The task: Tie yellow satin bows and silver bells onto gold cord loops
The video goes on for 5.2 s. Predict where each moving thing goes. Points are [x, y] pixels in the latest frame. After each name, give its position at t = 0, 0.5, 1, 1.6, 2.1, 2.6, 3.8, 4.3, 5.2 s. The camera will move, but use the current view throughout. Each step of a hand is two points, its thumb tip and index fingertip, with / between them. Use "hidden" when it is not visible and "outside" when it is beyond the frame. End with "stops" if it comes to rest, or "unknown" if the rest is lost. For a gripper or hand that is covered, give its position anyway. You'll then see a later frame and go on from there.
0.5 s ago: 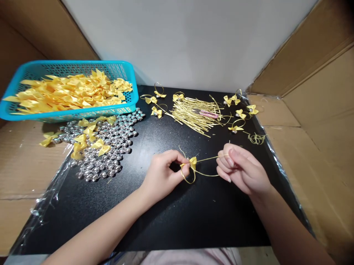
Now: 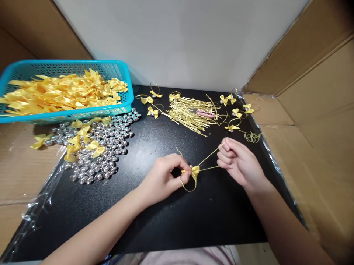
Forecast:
yellow satin bow with bell and cord loop: [194, 172] [183, 155] [185, 158] [188, 159] [187, 159] [191, 167] [185, 156] [193, 165] [194, 164]
long gold cord strand: [213, 153] [202, 163] [203, 158] [201, 160] [197, 162] [202, 158] [191, 162] [195, 180] [195, 182]
left hand: [191, 173]/[191, 177] [180, 156]/[179, 159] [181, 160]/[181, 162] [184, 163]/[185, 168] [184, 164]/[185, 166] [187, 170]/[188, 173] [180, 159]/[179, 162] [191, 171]/[191, 174] [195, 168]/[193, 170]
right hand: [222, 139]/[230, 153] [208, 170]/[229, 181] [207, 156]/[215, 151] [213, 151]/[213, 148] [199, 161]/[197, 165] [206, 155]/[204, 160] [209, 162]/[204, 159] [194, 169]/[193, 171] [194, 167]/[191, 166]

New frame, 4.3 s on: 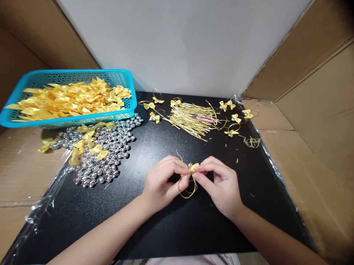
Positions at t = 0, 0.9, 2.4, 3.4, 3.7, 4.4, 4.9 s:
yellow satin bow with bell and cord loop: [193, 169] [194, 168] [195, 169] [196, 174] [196, 176] stops
long gold cord strand: [195, 184] [195, 186] [196, 180] [207, 157] [211, 158] [229, 149] [238, 148]
left hand: [191, 175]/[190, 178] [195, 172]/[193, 174] [193, 172]/[188, 174] [194, 175]/[188, 178] [194, 177]/[188, 178] [194, 182]/[189, 184] [193, 180]/[188, 182]
right hand: [194, 173]/[193, 175] [194, 171]/[191, 171] [195, 165]/[196, 170] [215, 147]/[216, 150] [230, 140]/[231, 143] [263, 130]/[269, 131] [284, 127]/[297, 126]

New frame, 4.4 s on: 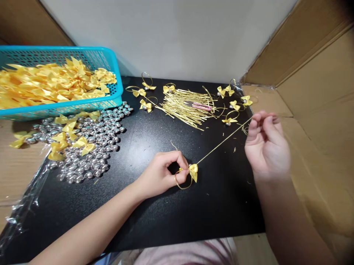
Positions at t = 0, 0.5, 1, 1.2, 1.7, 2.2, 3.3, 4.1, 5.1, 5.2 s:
yellow satin bow with bell and cord loop: [192, 171] [191, 169] [191, 163] [191, 162] [188, 158] [184, 154] [184, 151] [179, 148] [190, 159] [190, 159]
long gold cord strand: [227, 138] [235, 137] [233, 135] [234, 136] [233, 135] hidden [270, 222] [254, 220] [185, 130] [184, 130]
left hand: [189, 173]/[185, 175] [188, 171]/[184, 173] [188, 165]/[191, 161] [188, 164]/[190, 163] [186, 161]/[187, 161] [183, 155]/[183, 157] [182, 152]/[182, 152] [177, 149]/[178, 150] [190, 165]/[186, 161] [189, 165]/[185, 162]
right hand: [264, 116]/[271, 117] [286, 112]/[304, 109] [289, 114]/[304, 110] [289, 113]/[304, 110] [289, 112]/[307, 110] unknown

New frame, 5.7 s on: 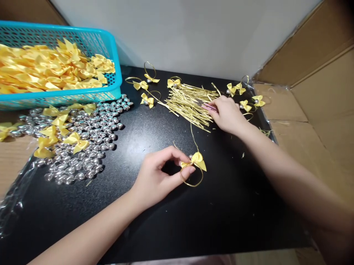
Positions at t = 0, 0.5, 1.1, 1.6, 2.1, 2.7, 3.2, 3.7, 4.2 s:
yellow satin bow with bell and cord loop: [196, 160] [193, 158] [189, 152] [187, 150] stops
pink thread snips: [209, 107] [210, 110] [216, 114] [227, 91] [230, 94] [215, 142] [206, 155] stops
left hand: [193, 170]/[188, 167] [189, 163]/[186, 162] [185, 156]/[181, 157] [184, 155]/[179, 155] [183, 153]/[177, 153] [181, 155]/[179, 156] stops
right hand: [209, 109]/[209, 107] [209, 113]/[210, 114] [210, 117]/[215, 117] [214, 99]/[220, 96] [224, 101]/[227, 103] [214, 135]/[219, 146] [202, 156]/[206, 162] [203, 156]/[207, 161] [200, 155]/[203, 161]

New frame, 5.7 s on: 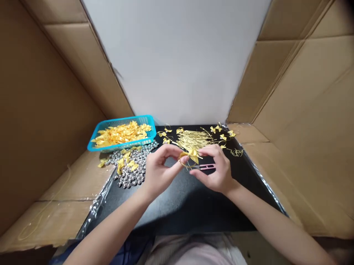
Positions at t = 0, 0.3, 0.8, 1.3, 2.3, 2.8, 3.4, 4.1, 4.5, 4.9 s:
yellow satin bow with bell and cord loop: [191, 155] [187, 119] [185, 122] [184, 130] [185, 135] [180, 130] [182, 128] [185, 131] [186, 132] [183, 124]
left hand: [188, 159]/[183, 156] [186, 128]/[182, 126] [178, 124]/[176, 126] [178, 125]/[179, 126] [181, 126]/[183, 127] [183, 127]/[183, 120] [180, 121]/[175, 118] [183, 125]/[183, 132] [182, 123]/[182, 131] [169, 119]/[169, 125]
right hand: [192, 166]/[196, 152] [193, 122]/[190, 123] [190, 122]/[189, 125] [189, 121]/[186, 128] [186, 126]/[186, 133] [187, 137]/[182, 135] [194, 122]/[194, 125] [186, 127]/[188, 129] [187, 124]/[190, 127] [203, 119]/[206, 128]

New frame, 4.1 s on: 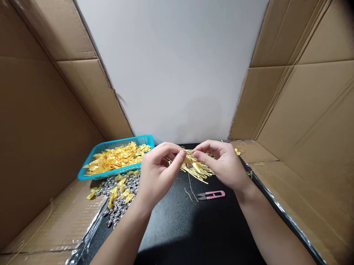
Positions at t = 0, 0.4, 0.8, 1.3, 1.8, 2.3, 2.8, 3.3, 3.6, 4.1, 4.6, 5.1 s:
yellow satin bow with bell and cord loop: [189, 159] [190, 159] [187, 149] [187, 156] [179, 165] [187, 200] [195, 201] stops
pink thread snips: [211, 195] [211, 195] [211, 195] [211, 195] [211, 195] [212, 187] [211, 198] stops
left hand: [187, 152]/[187, 160] [185, 149]/[185, 157] [170, 144]/[171, 151] [183, 144]/[182, 149] [182, 156]/[180, 160] [189, 188]/[183, 190] [196, 205]/[199, 193] [199, 210]/[200, 197] [196, 202]/[199, 193] [198, 201]/[199, 194] [197, 200]/[200, 193] [199, 203]/[200, 192]
right hand: [190, 154]/[192, 156] [191, 151]/[195, 153] [209, 144]/[212, 155] [192, 155]/[197, 160] [205, 182]/[201, 172] [217, 191]/[215, 188] [210, 201]/[213, 203] [210, 203]/[213, 203] [210, 201]/[213, 203] stops

